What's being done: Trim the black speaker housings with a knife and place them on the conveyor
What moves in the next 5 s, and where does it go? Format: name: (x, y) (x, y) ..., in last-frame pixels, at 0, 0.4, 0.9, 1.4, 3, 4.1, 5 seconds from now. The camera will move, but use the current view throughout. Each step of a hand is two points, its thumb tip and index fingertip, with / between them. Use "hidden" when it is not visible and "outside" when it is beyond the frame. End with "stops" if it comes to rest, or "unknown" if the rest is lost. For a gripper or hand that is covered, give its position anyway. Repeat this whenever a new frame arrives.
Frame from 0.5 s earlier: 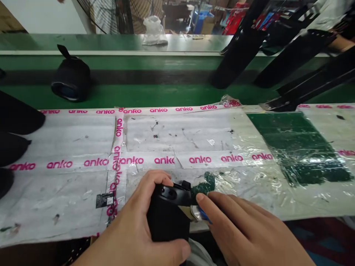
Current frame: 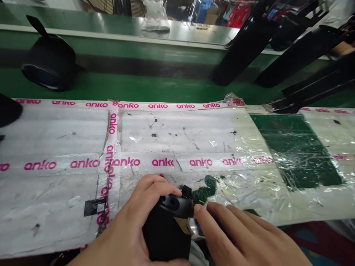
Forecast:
blue utility knife: (199, 214) (202, 214) (204, 213) (204, 213) (261, 228) hidden (213, 224)
black speaker housing: (168, 231) (171, 233) (171, 239) (169, 236) (194, 251) outside (195, 252)
left hand: (183, 259)/(186, 196) (179, 250)/(184, 198) (178, 239)/(183, 205) (176, 243)/(178, 200) (191, 243)/(196, 189) (194, 260)/(200, 215) (198, 254)/(200, 217)

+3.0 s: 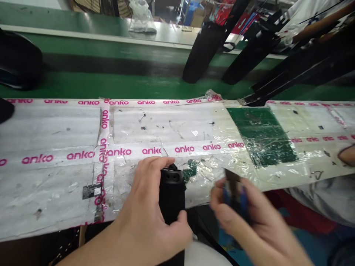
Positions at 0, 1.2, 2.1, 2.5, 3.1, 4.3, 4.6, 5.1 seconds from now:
blue utility knife: (236, 201) hidden (205, 200) (204, 194) (195, 196) (231, 211) (220, 219) (229, 225)
black speaker housing: (172, 207) (174, 219) (175, 211) (175, 205) (168, 219) (174, 220) (186, 220) (198, 224)
left hand: (173, 205)/(174, 163) (175, 217)/(178, 181) (180, 215)/(179, 185) (180, 211)/(179, 182) (172, 210)/(172, 182) (181, 200)/(171, 177) (195, 215)/(172, 163) (214, 226)/(190, 178)

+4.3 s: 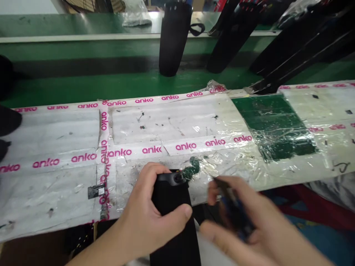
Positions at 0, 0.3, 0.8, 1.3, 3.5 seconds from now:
blue utility knife: (234, 211) (222, 218) (233, 225) (214, 221) hidden
black speaker housing: (174, 220) (186, 220) (199, 223) (179, 217) (102, 126)
left hand: (181, 200)/(170, 176) (194, 215)/(171, 163) (215, 226)/(190, 177) (180, 204)/(173, 175) (106, 116)/(88, 102)
right hand: (208, 215)/(208, 183) (198, 211)/(202, 184) (224, 212)/(210, 187) (195, 204)/(198, 184) unknown

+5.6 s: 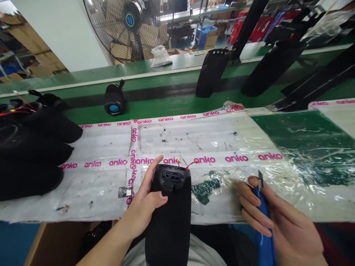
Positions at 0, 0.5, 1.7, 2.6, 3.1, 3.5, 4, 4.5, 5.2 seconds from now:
blue utility knife: (263, 225) (213, 231) (209, 230) (232, 222) (240, 237) (196, 227) (190, 218) (197, 230) (196, 227)
black speaker housing: hidden (178, 222) (188, 229) (200, 236) (188, 240) (162, 230) (157, 231) (173, 238) (175, 236)
right hand: (258, 178)/(250, 187) (189, 204)/(195, 194) (241, 237)/(209, 217) (253, 259)/(225, 239) (247, 235)/(226, 224) (185, 231)/(183, 212) (193, 217)/(182, 208) (218, 233)/(195, 218) (212, 233)/(198, 217)

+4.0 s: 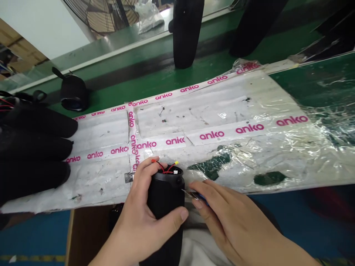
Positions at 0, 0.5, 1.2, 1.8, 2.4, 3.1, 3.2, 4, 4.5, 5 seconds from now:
blue utility knife: (199, 197) (207, 208) (206, 204) (213, 200) (214, 203) (261, 200) (249, 206) (209, 210) (215, 202) (215, 201)
black speaker housing: (165, 213) (183, 218) (184, 214) (187, 218) (185, 218) (182, 221) (176, 219) (180, 225) (186, 219) (186, 219)
left hand: (180, 203)/(163, 167) (200, 219)/(184, 166) (204, 216)/(188, 171) (207, 215)/(193, 174) (206, 215)/(192, 173) (186, 202)/(167, 161) (172, 198)/(149, 158) (197, 221)/(184, 176) (205, 217)/(196, 171) (207, 214)/(201, 175)
right hand: (202, 197)/(189, 188) (231, 208)/(205, 197) (224, 208)/(207, 195) (247, 214)/(216, 194) (245, 214)/(212, 191) (261, 198)/(243, 196) (238, 202)/(228, 195) (218, 203)/(205, 194) (226, 197)/(215, 190) (241, 200)/(218, 192)

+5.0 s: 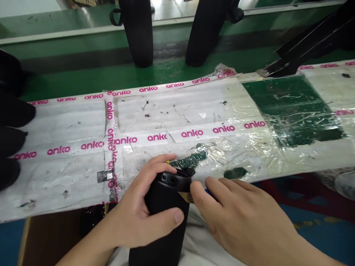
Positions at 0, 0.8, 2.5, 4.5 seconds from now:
blue utility knife: (190, 197) hidden (197, 200) hidden
black speaker housing: (161, 219) (167, 223) (135, 224) hidden
black speaker housing: (138, 31) (138, 31) (138, 31) outside
left hand: (182, 211)/(179, 173) (179, 199)/(174, 173) (121, 196)/(130, 171) (96, 19)/(85, 8)

